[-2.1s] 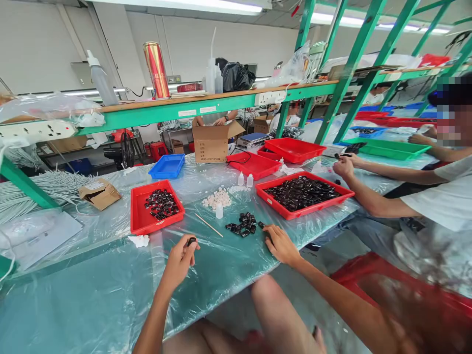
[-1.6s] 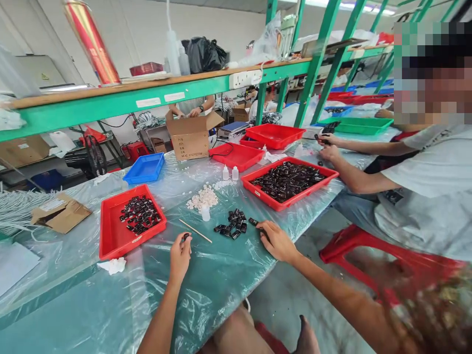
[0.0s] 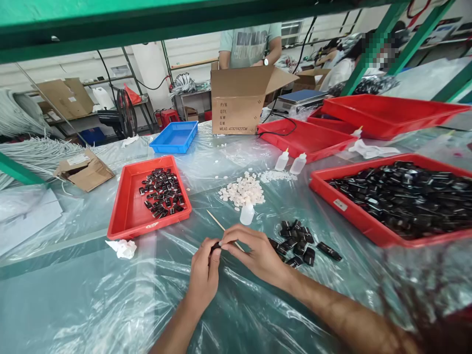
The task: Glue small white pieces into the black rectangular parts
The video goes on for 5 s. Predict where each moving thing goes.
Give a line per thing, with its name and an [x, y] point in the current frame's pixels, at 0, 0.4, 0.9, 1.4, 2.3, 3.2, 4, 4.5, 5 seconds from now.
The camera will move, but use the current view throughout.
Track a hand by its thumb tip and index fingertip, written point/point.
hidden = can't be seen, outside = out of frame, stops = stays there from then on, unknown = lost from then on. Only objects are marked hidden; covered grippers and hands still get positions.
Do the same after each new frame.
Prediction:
black rectangular part: hidden [216, 251] [213, 255] [218, 263] [223, 258] [221, 257] [217, 255] [220, 254] [226, 257]
right hand: [224, 245]/[221, 246] [221, 250]/[220, 253] [256, 207]/[248, 203] [264, 181]/[269, 175] [237, 242]/[241, 246] [227, 252]/[225, 257] [226, 255]/[222, 257] [226, 251]/[228, 255] [230, 255]/[234, 259]

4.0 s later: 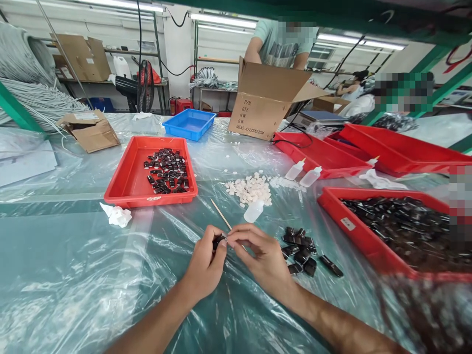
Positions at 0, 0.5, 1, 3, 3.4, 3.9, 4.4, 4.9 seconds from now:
black rectangular part: [218, 241] [222, 240] [229, 244] hidden hidden hidden hidden hidden
small white piece: [226, 239] [231, 237] [237, 243] hidden hidden hidden hidden hidden
left hand: [225, 238]/[223, 246] [229, 238]/[228, 246] [236, 244]/[234, 252] unknown
right hand: [230, 242]/[225, 243] [233, 237]/[232, 242] [237, 241]/[238, 248] [301, 182]/[294, 180] [303, 184]/[294, 178] [264, 200]/[266, 196] [277, 200]/[272, 201] [282, 221]/[286, 220]

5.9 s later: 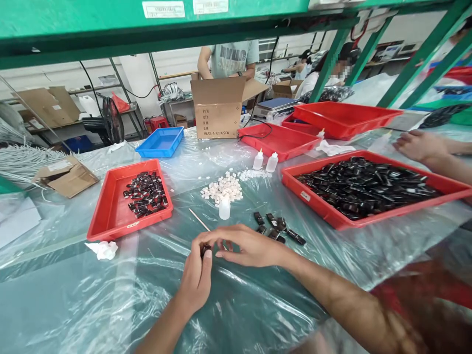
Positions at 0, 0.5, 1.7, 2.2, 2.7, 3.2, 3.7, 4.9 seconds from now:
black rectangular part: [205, 249] [194, 245] [192, 242] [195, 242] [193, 239] [192, 238] [190, 244] [194, 242]
translucent glue squeeze bottle: [224, 207] [226, 208] [213, 240] [214, 241] [216, 237] [218, 227] [212, 240] [225, 210]
left hand: [203, 252]/[209, 233] [206, 244]/[206, 241] [195, 242]/[201, 236] [196, 242]/[201, 237] [195, 241]/[199, 238] [194, 242]/[199, 236] [195, 243]/[196, 244] [198, 243]/[200, 243]
right hand: [219, 250]/[205, 245] [226, 216]/[228, 208] [220, 246]/[209, 239] [222, 246]/[211, 241] [222, 241]/[216, 233] [219, 233]/[220, 222] [220, 244]/[210, 237] [224, 212]/[225, 204]

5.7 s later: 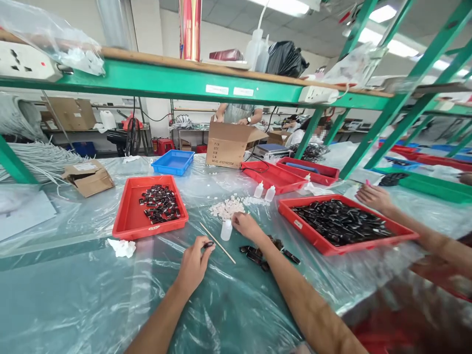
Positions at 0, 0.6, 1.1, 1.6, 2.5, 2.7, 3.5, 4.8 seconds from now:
right hand: [227, 221]/[226, 216] [214, 244]/[212, 247] [215, 247]/[214, 251] [239, 220]/[237, 220] unknown

